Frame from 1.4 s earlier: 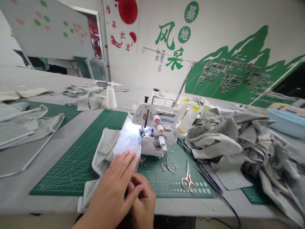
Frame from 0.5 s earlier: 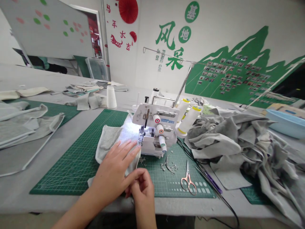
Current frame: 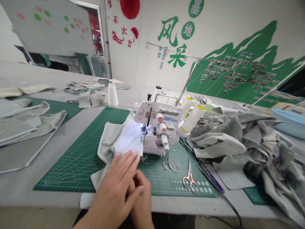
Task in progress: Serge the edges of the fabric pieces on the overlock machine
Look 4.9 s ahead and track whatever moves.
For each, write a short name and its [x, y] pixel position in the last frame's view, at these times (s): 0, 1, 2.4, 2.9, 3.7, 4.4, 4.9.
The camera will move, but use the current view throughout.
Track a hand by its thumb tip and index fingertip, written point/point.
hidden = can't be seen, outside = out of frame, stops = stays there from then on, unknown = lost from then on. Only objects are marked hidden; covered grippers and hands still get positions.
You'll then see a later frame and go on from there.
light grey fabric piece: [116, 145] [116, 139] [119, 139] [121, 139] [121, 137] [120, 135] [121, 134]
left hand: [137, 182]/[141, 159] [140, 162]/[144, 146] [137, 170]/[144, 153] [133, 176]/[141, 161] [130, 170]/[139, 159] [130, 165]/[140, 155] [130, 162]/[140, 150]
right hand: [127, 175]/[126, 184] [133, 171]/[128, 175] [139, 171]/[132, 188] [138, 164]/[133, 179] [140, 158]/[134, 171] [139, 163]/[138, 151] [139, 164]/[140, 149]

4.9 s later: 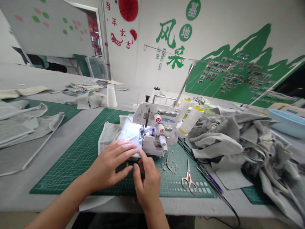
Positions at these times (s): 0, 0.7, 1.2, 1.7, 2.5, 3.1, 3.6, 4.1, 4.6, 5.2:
light grey fabric piece: [119, 135] [118, 134] [117, 132] [117, 132] [117, 146] [117, 149] [117, 149] [118, 148] [119, 151] [118, 165]
left hand: [129, 163]/[138, 152] [132, 160]/[139, 145] [135, 158]/[140, 141] [134, 157]/[139, 138] [136, 103]/[143, 113] [144, 100]/[152, 108] [143, 101]/[151, 108] [144, 100]/[148, 109] [131, 140]/[136, 135] [130, 154]/[138, 146]
right hand: [137, 165]/[139, 150] [139, 167]/[141, 154] [140, 168]/[141, 155] [140, 170]/[138, 168] [111, 179]/[112, 153] [114, 178]/[112, 157] [112, 180]/[110, 158] [114, 180]/[112, 158] [118, 181]/[115, 161] [134, 174]/[122, 186]

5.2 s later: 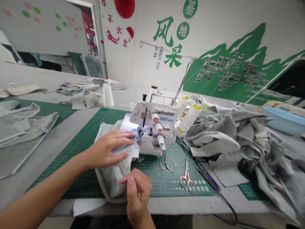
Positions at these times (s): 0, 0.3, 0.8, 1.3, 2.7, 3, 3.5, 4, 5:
light grey fabric piece: [114, 167] [115, 170] [115, 171] [115, 173] [115, 167] [114, 167] [113, 171] [114, 172] [116, 173]
left hand: [127, 155]/[135, 146] [126, 159]/[135, 150] [128, 159]/[138, 148] [130, 162]/[139, 148] [131, 107]/[141, 106] [128, 133]/[129, 131] [127, 158]/[135, 148] [127, 158]/[135, 149] [127, 165]/[136, 151]
right hand: [130, 176]/[118, 189] [134, 177]/[123, 193] [135, 177]/[127, 194] [136, 168]/[138, 151] [129, 167]/[130, 152] [128, 167]/[130, 152] [126, 173]/[123, 179] [127, 173]/[122, 180] [130, 173]/[124, 182]

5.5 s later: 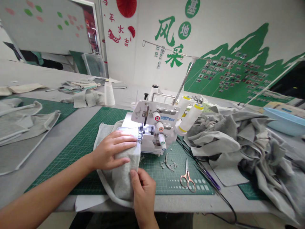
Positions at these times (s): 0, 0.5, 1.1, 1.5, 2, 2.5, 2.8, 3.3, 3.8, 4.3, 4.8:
light grey fabric piece: [118, 169] [118, 166] [118, 164] [118, 154] [119, 151] [118, 146] [118, 144] [118, 137] [118, 134] [117, 133] [116, 132]
left hand: [130, 161]/[138, 145] [128, 165]/[137, 150] [128, 158]/[137, 141] [127, 169]/[138, 150] [129, 166]/[140, 147] [128, 168]/[139, 150] [128, 168]/[139, 150] [128, 168]/[138, 150] [127, 171]/[138, 154] [127, 171]/[137, 156] [129, 167]/[138, 153]
right hand: [132, 171]/[127, 181] [131, 171]/[127, 184] [127, 175]/[127, 191] [125, 175]/[121, 186] [126, 174]/[122, 184] [127, 172]/[119, 182] [127, 171]/[118, 177] [130, 164]/[120, 175] [130, 157]/[122, 166] [131, 156]/[124, 171] [180, 182]/[181, 175]

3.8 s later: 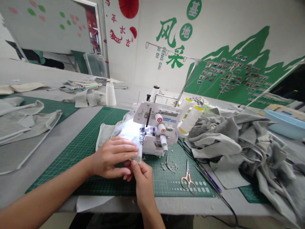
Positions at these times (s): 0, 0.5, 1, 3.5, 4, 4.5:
light grey fabric piece: [120, 135] [120, 134] [119, 133] [108, 127] [105, 128] [104, 129]
left hand: [130, 173]/[140, 156] [130, 173]/[140, 158] [131, 168]/[140, 155] [137, 131]/[140, 126] [136, 129]/[138, 131] [127, 132]/[132, 132]
right hand: [132, 159]/[124, 168] [133, 158]/[126, 172] [182, 184]/[182, 177] unknown

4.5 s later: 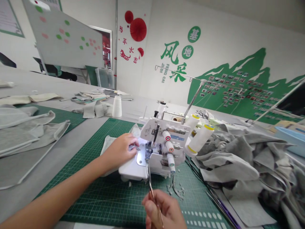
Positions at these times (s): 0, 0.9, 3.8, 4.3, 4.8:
light grey fabric piece: [112, 145] [107, 170] [56, 117] stops
rose-gold scissors: hidden [141, 173] [198, 203] stops
left hand: [134, 148]/[138, 148] [130, 156]/[131, 160] unknown

